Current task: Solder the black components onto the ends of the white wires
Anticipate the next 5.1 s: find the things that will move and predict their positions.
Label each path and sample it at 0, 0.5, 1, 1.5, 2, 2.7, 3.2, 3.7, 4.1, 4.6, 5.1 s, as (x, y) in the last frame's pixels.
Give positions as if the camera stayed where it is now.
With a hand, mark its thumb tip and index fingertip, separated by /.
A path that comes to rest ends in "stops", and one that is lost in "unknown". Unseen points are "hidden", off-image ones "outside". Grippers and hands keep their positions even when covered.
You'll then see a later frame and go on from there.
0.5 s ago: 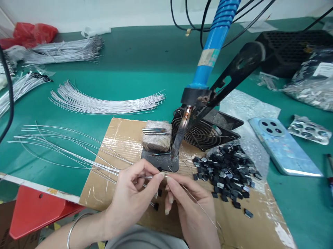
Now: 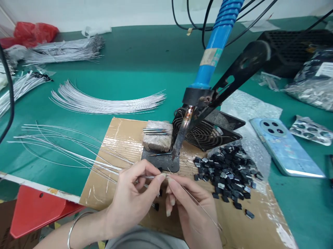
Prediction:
thin solder wire: (203, 208) (204, 205) (205, 204) (204, 206) (213, 219) (223, 235) (225, 217) (213, 211) stops
small black component: hidden hidden hidden hidden hidden (189, 187) (188, 184) (173, 175) stops
left hand: (161, 175)/(160, 183) (160, 178)/(159, 187) (158, 178)/(159, 186) (158, 177)/(159, 185) (160, 174)/(160, 182) (161, 173)/(161, 176) (160, 172)/(162, 177) (166, 174)/(165, 180) (168, 173)/(168, 180) stops
right hand: (170, 180)/(166, 179) (173, 183)/(168, 185) (173, 182)/(168, 186) (173, 182)/(168, 187) (187, 180)/(170, 179) (190, 189)/(191, 185) (189, 184)/(189, 183) (177, 176)/(173, 173) (176, 175)/(172, 171) stops

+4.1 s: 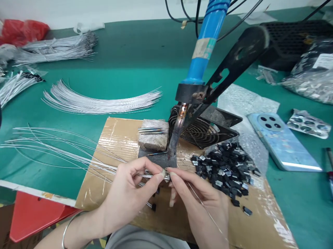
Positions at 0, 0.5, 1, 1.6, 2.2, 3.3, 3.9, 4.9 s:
pair of white wires: (83, 160) (83, 161) (83, 161) (84, 161) (85, 160) (88, 153) (89, 151) (87, 150)
thin solder wire: (208, 211) (209, 212) (209, 212) (209, 211) (211, 219) (206, 202) (206, 198) (207, 198)
small black component: (168, 177) (169, 177) (168, 177) (168, 178) (171, 178) (170, 165) (170, 161) (170, 160)
left hand: (164, 174)/(164, 181) (164, 175)/(165, 181) (165, 175)/(165, 181) (165, 175)/(163, 182) (165, 173)/(163, 179) (164, 162)/(164, 168) (164, 158)/(165, 163) (163, 158)/(164, 163)
right hand: (172, 175)/(168, 172) (173, 176)/(169, 172) (173, 176)/(169, 170) (171, 177)/(168, 172) (182, 176)/(169, 169) (184, 174)/(188, 194) (184, 168)/(189, 189) (183, 168)/(189, 188)

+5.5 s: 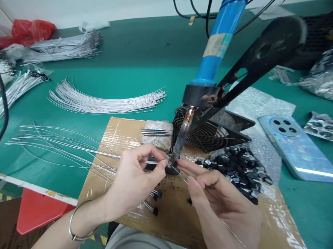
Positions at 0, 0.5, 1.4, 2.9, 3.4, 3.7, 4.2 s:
thin solder wire: (211, 209) (211, 212) (211, 212) (207, 211) stops
right hand: (189, 175)/(193, 196) (187, 176)/(192, 197) (185, 176)/(191, 196) (183, 176)/(189, 196) (185, 178)/(189, 197) (183, 177)/(187, 194) (184, 178)/(186, 195)

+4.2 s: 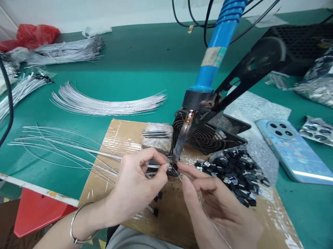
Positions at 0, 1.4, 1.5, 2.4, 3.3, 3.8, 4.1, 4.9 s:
pair of white wires: hidden hidden hidden hidden (111, 107) (106, 106) (88, 122) (105, 163)
thin solder wire: (204, 210) (202, 208) (202, 208) hidden (259, 207) hidden hidden (209, 222)
small black component: (175, 167) (174, 169) (174, 169) (157, 165) (160, 169) stops
left hand: (166, 166)/(168, 171) (165, 168)/(168, 173) (165, 168)/(168, 173) (145, 163)/(149, 161) (117, 103)/(119, 105) (114, 103)/(114, 105) (105, 125)/(102, 129) (122, 174)/(120, 180)

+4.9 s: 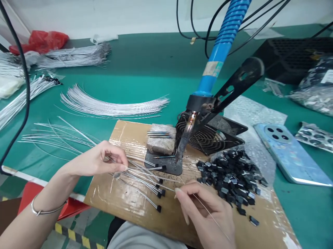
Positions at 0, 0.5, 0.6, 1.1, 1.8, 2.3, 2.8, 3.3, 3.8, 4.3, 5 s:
pair of white wires: (113, 159) (112, 162) (112, 162) (108, 155) (104, 153) (103, 155) (102, 155) (102, 155) (102, 158) (101, 159) (99, 162)
thin solder wire: (210, 214) (209, 215) (210, 216) (210, 223) (210, 215) (210, 213) (208, 210) (208, 207) (211, 214) stops
left hand: (129, 170)/(126, 176) (129, 175)/(125, 181) (130, 175)/(127, 181) (172, 188)/(167, 196) (173, 187)/(166, 188) (169, 182)/(165, 189) (169, 181)/(165, 189) (169, 182)/(165, 188) (167, 180)/(164, 186) (166, 180)/(164, 188) (167, 176)/(165, 180)
right hand: (176, 188)/(179, 205) (174, 189)/(178, 207) (175, 190)/(179, 209) (190, 189)/(177, 200) (180, 188)/(173, 184) (179, 184)/(173, 184) (179, 185)/(173, 186) (180, 184)/(173, 189) (179, 182)/(173, 184) (180, 182)/(173, 187) (181, 181)/(172, 178)

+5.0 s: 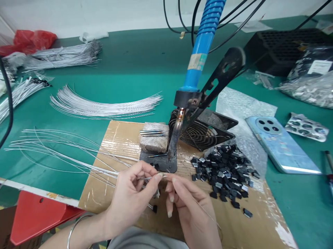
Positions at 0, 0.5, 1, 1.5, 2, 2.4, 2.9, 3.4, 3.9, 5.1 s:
thin solder wire: (203, 210) (201, 208) (201, 203) (201, 203) (193, 196) (251, 235) (238, 236) (234, 225) (213, 212) (207, 212)
small black component: hidden hidden hidden hidden hidden (189, 198) (190, 193) (187, 184) (178, 185) (170, 179)
left hand: (160, 176)/(158, 180) (161, 178)/(157, 182) (162, 179)/(159, 187) (160, 179)/(159, 185) (161, 175)/(160, 180) (158, 174)/(158, 176) (159, 173)/(158, 177) (160, 170)/(160, 174) (159, 169)/(159, 175) (162, 176)/(164, 181)
right hand: (174, 180)/(165, 177) (169, 182)/(164, 182) (172, 184)/(167, 189) (173, 183)/(168, 187) (194, 181)/(172, 179) (205, 193)/(203, 193) (190, 195)/(191, 195) (187, 187)/(186, 184) (177, 184)/(176, 187) (169, 180)/(168, 185)

